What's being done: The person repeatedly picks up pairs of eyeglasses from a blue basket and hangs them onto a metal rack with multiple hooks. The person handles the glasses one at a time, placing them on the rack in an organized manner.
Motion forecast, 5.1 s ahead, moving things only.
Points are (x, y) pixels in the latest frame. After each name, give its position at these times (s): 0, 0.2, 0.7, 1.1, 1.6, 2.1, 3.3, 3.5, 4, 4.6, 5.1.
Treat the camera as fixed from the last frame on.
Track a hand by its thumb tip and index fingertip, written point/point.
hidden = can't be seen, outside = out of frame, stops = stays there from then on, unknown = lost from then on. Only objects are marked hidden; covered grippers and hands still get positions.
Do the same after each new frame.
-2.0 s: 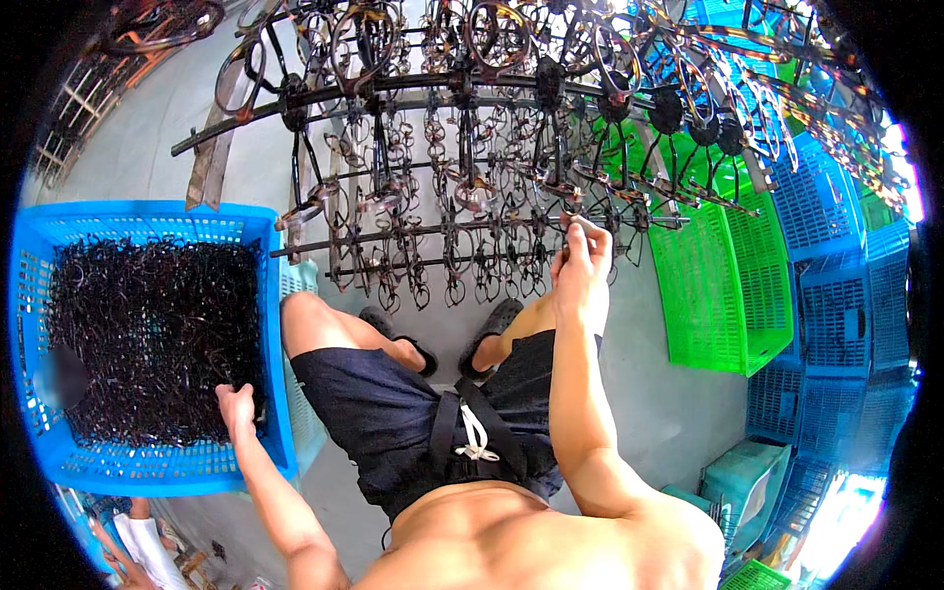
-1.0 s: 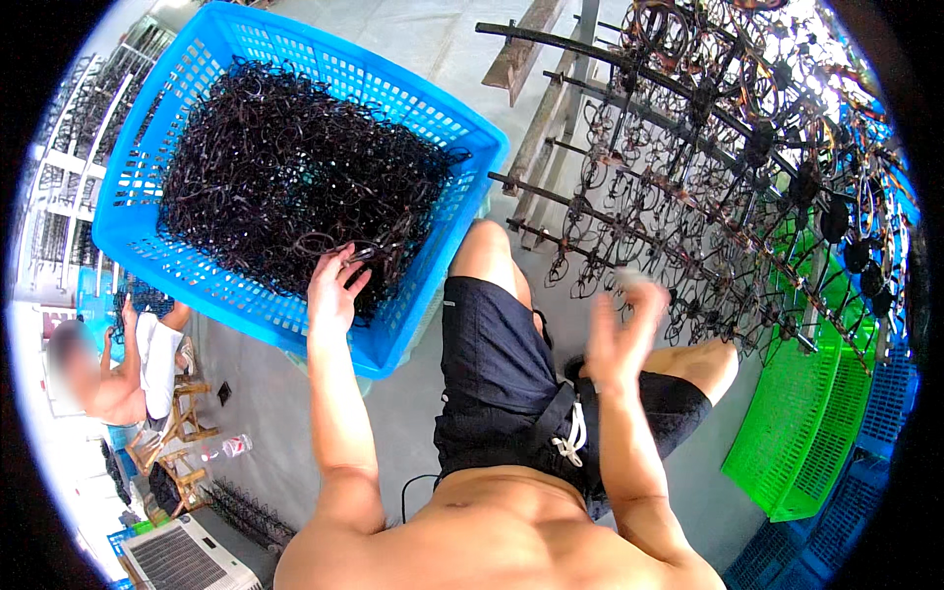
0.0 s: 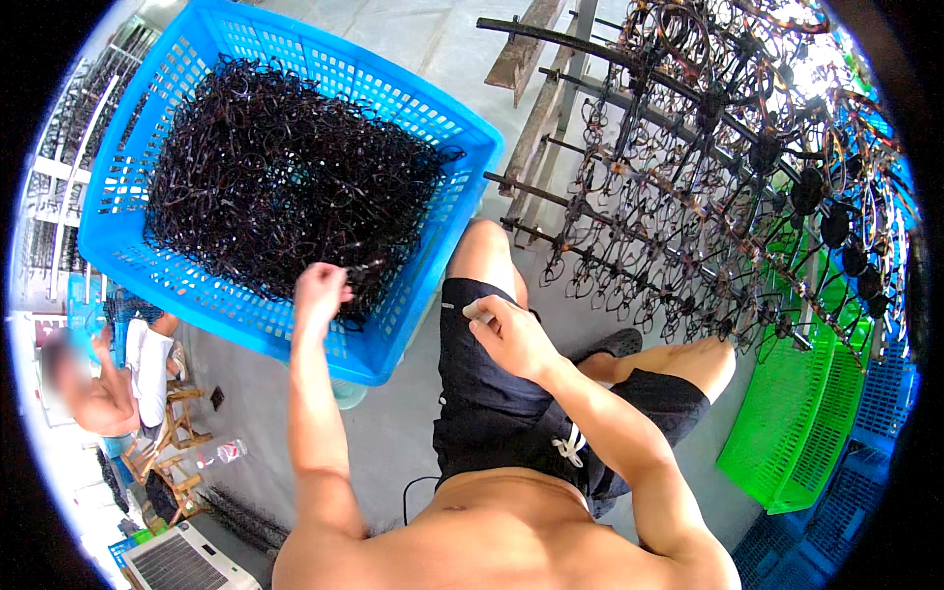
bunch of dark eyeglass frames: (358, 274) (351, 264) (362, 253) (363, 247) (343, 240) (380, 246) (363, 253) (373, 268) (366, 281) (396, 286) (470, 352)
left hand: (342, 275)/(344, 278) (305, 270)/(312, 272) (334, 274)/(345, 280) (339, 268)/(335, 260) (314, 265)/(314, 258) (367, 269)/(359, 265) (343, 276)/(332, 255) (351, 278)/(356, 257) (326, 286)/(352, 268) (362, 301)/(361, 279) (460, 340)/(479, 298)
right hand: (473, 326)/(473, 311) (460, 327)/(461, 315) (385, 280)/(394, 236) (378, 261)/(383, 241) (364, 277)/(368, 264) (402, 265)/(406, 251) (384, 289)/(385, 267) (396, 307)/(391, 285) (383, 287)/(375, 245) (445, 251)/(438, 231) (568, 324)/(564, 312)

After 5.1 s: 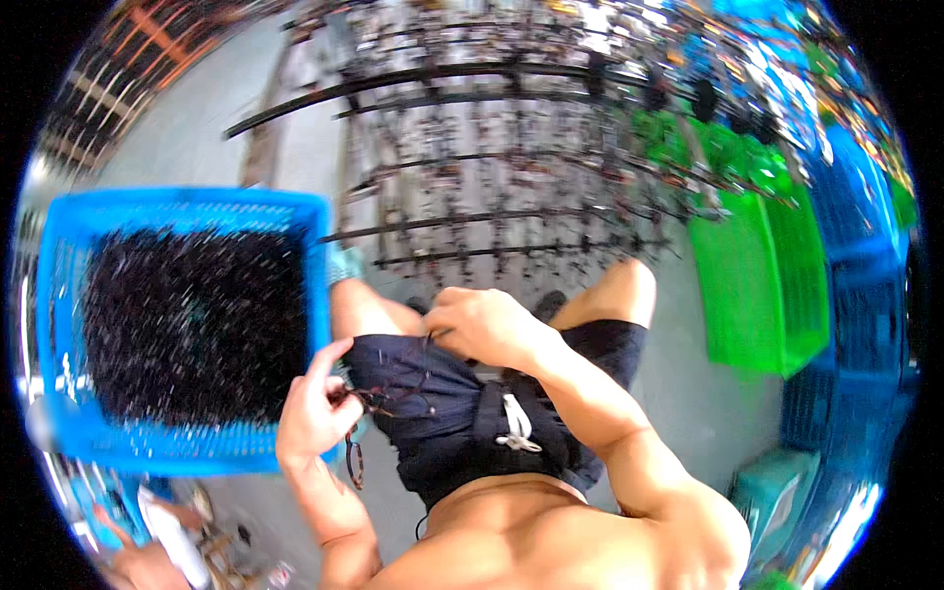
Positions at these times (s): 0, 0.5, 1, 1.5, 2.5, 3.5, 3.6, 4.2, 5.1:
bunch of dark eyeglass frames: (369, 401) (538, 352) (549, 335) (540, 331) (523, 321) (513, 339) (524, 345) (573, 313) (582, 311)
dark eyeglass frame: hidden (567, 349) (648, 250) (652, 233) (645, 209) hidden hidden hidden hidden
dark eyeglass frame: hidden hidden hidden hidden hidden (563, 375) (570, 366) (629, 289) (672, 214)
left hand: (355, 395)/(353, 352) (514, 363)/(519, 346) (542, 338)/(549, 321) (519, 331)/(527, 317) (500, 320)/(508, 302) (523, 356)/(529, 342) (527, 362)/(533, 349) (601, 328)/(597, 313) (578, 326)/(585, 313)
right hand: (437, 336)/(430, 328) (560, 341)/(538, 326) (664, 235)/(658, 230) (659, 222)/(661, 203) (652, 197)/(657, 203) (587, 384)/(581, 364) (589, 378)/(584, 358) (647, 286)/(639, 274) (682, 197)/(679, 204)

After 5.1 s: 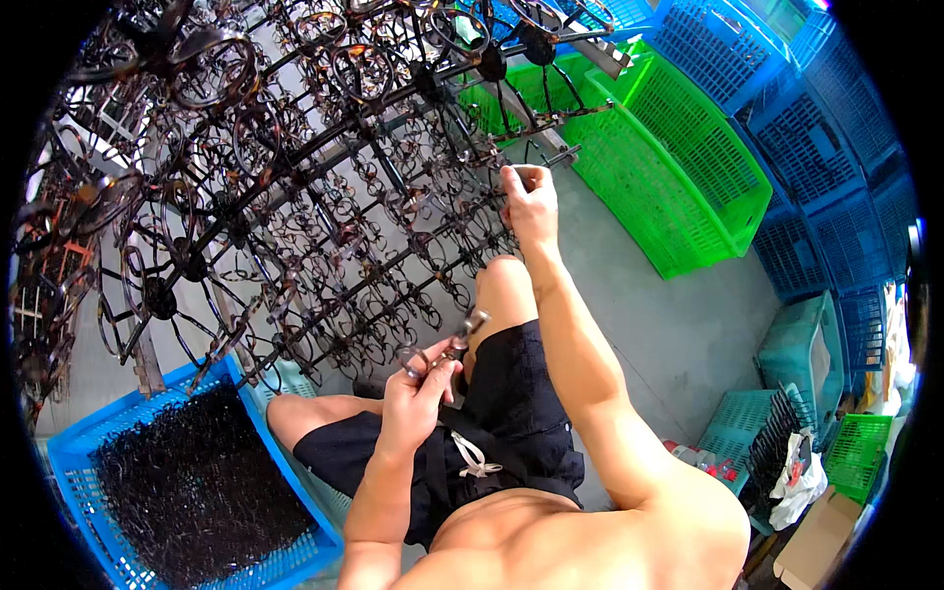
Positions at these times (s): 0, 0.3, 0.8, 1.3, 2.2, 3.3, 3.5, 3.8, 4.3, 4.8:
bunch of dark eyeglass frames: (447, 348) (463, 358) (390, 396) (272, 378) (287, 413) hidden hidden hidden hidden hidden
dark eyeglass frame: hidden (485, 332) (565, 182) (548, 160) (557, 217) hidden hidden hidden hidden hidden
bunch of dark eyeglass frames: hidden hidden hidden hidden hidden (252, 457) (232, 452) (233, 468) (248, 478) (236, 508)
left hand: (447, 365)/(453, 346) (451, 366)/(463, 330) (393, 372)/(399, 367) (250, 357)/(262, 356) (283, 413)/(284, 399) (273, 458)/(250, 446) (242, 453)/(219, 450) (235, 458)/(223, 459) (227, 474)/(228, 468) (216, 522)/(212, 504)
right hand: (508, 171)/(513, 177) (505, 292)/(505, 273) (568, 163)/(566, 164) (550, 152)/(553, 157) (567, 218)/(565, 206) (300, 360)/(300, 356) (298, 369)/(298, 365) (287, 362)/(293, 368) (292, 346)/(293, 354) (264, 485)/(246, 458)

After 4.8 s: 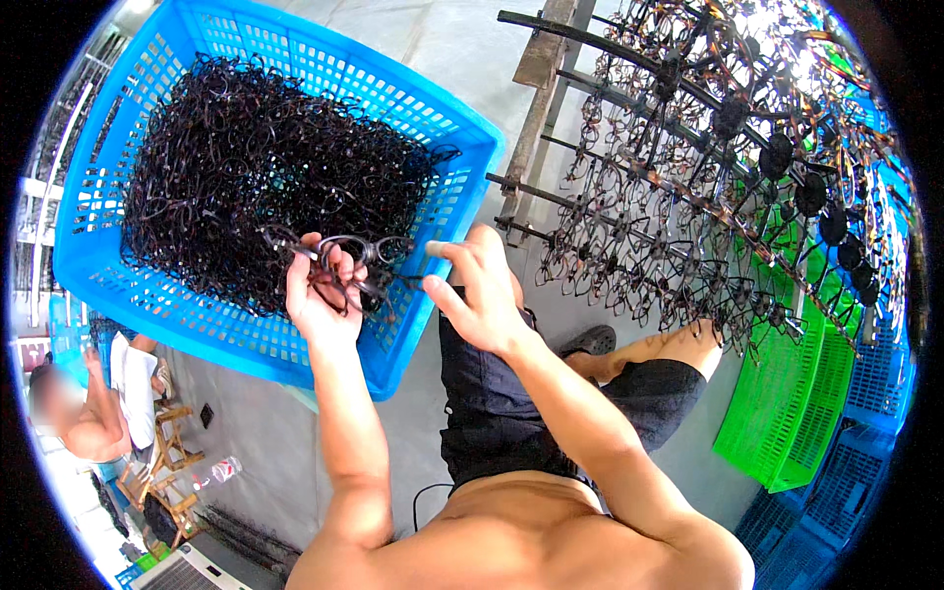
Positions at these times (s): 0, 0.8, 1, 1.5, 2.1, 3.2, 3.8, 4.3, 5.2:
bunch of dark eyeglass frames: (342, 265) (391, 267) (408, 297) (492, 331) (496, 320) (543, 319) (547, 326) (546, 307) (572, 324)
dark eyeglass frame: hidden (428, 267) (501, 252) (614, 287) (617, 259) hidden hidden hidden hidden
dark eyeglass frame: hidden hidden hidden hidden hidden (601, 340) (642, 311) (652, 280) hidden
left hand: (297, 253)/(314, 232) (399, 276)/(397, 248) (417, 293)/(418, 283) (486, 302)/(502, 308) (495, 291)/(500, 291) (558, 340)/(562, 305) (566, 333)/(565, 317) (561, 333)/(563, 293) (589, 338)/(587, 307)
right hand: (426, 286)/(438, 241) (455, 277)/(448, 260) (501, 263)/(499, 208) (627, 273)/(623, 258) (633, 228)/(612, 243) (620, 350)/(620, 329) (658, 303)/(654, 282) (676, 260)/(662, 253) (635, 341)/(621, 330)

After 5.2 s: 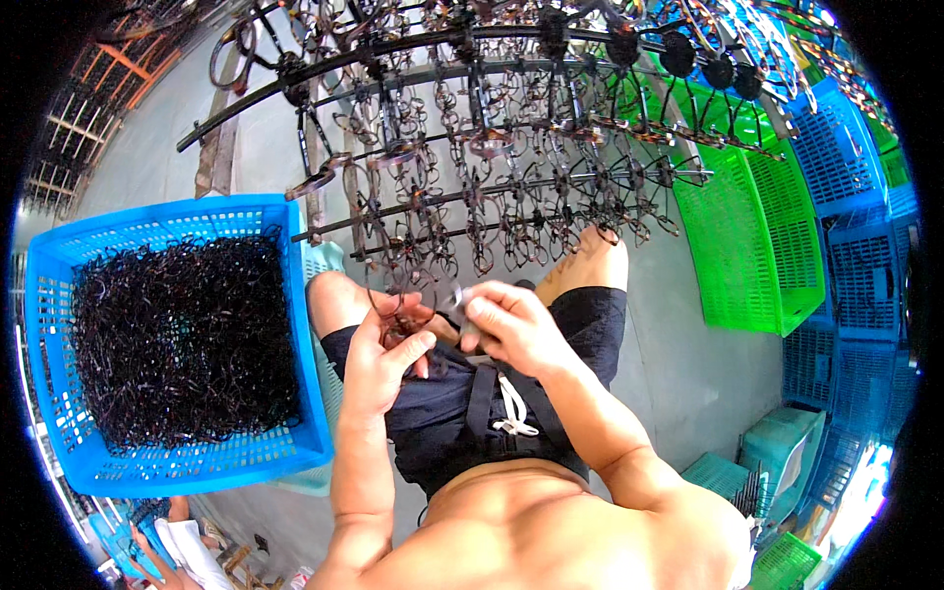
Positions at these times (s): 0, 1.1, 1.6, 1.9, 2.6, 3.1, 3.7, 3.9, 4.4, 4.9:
bunch of dark eyeglass frames: (401, 327) (414, 323) (410, 317) (471, 328) (456, 312) (492, 320) (467, 319) (458, 321) hidden hidden
dark eyeglass frame: (465, 317) (541, 200) hidden hidden hidden hidden hidden hidden hidden hidden
dark eyeglass frame: hidden hidden hidden (491, 319) (585, 203) hidden hidden hidden hidden hidden
dark eyeglass frame: hidden hidden hidden hidden hidden (532, 306) (623, 197) (621, 194) hidden hidden
dark eyeglass frame: hidden hidden hidden hidden hidden hidden hidden hidden (570, 249) (667, 199)
left hand: (424, 331)/(411, 303) (434, 333)/(436, 309) (447, 312)/(434, 303) (496, 352)/(490, 340) (477, 316)/(463, 305) (501, 321)/(495, 312) (463, 315)/(470, 299) (446, 306)/(459, 291) (529, 272)/(539, 248) (262, 293)/(253, 291)
right hand: (470, 309)/(457, 303) (541, 179)/(545, 181) (491, 279)/(504, 240) (496, 341)/(483, 296) (592, 182)/(595, 183) (554, 252)/(570, 210) (636, 173)/(631, 175) (633, 172)/(634, 174) (606, 266)/(591, 239) (671, 184)/(668, 184)

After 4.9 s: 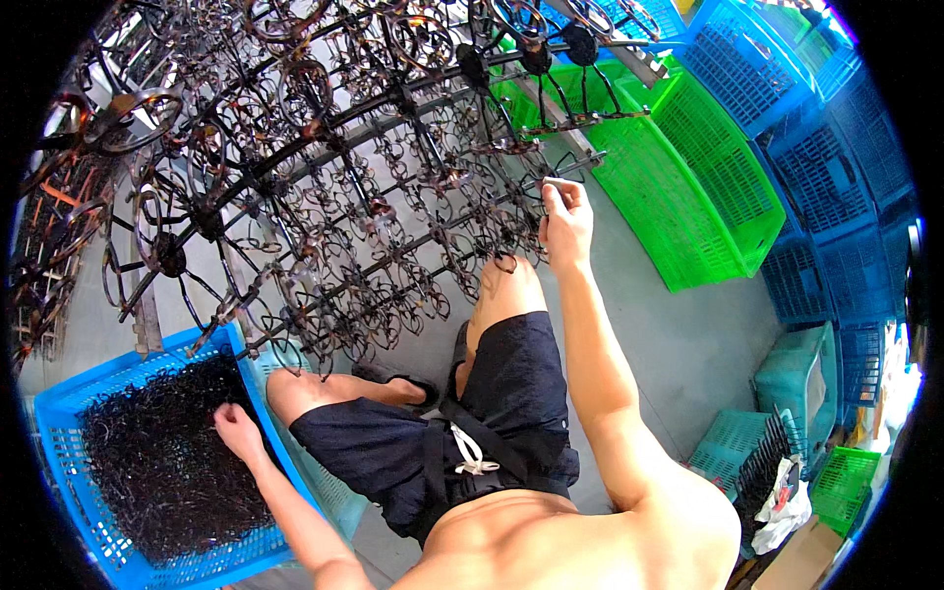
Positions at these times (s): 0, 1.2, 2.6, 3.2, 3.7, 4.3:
dark eyeglass frame: hidden (270, 413) (582, 181) (574, 215) hidden hidden
bunch of dark eyeglass frames: hidden hidden hidden hidden (248, 438) (265, 485)
left hand: (233, 406)/(226, 405) (317, 444)/(311, 436) (245, 420)/(238, 421) (269, 419)/(254, 434) (238, 436)/(241, 436) (258, 487)/(250, 477)
right hand: (549, 187)/(549, 187) (369, 357)/(357, 340) (589, 159)/(579, 163) (586, 209)/(587, 212) (597, 239)/(602, 238) (267, 447)/(243, 415)

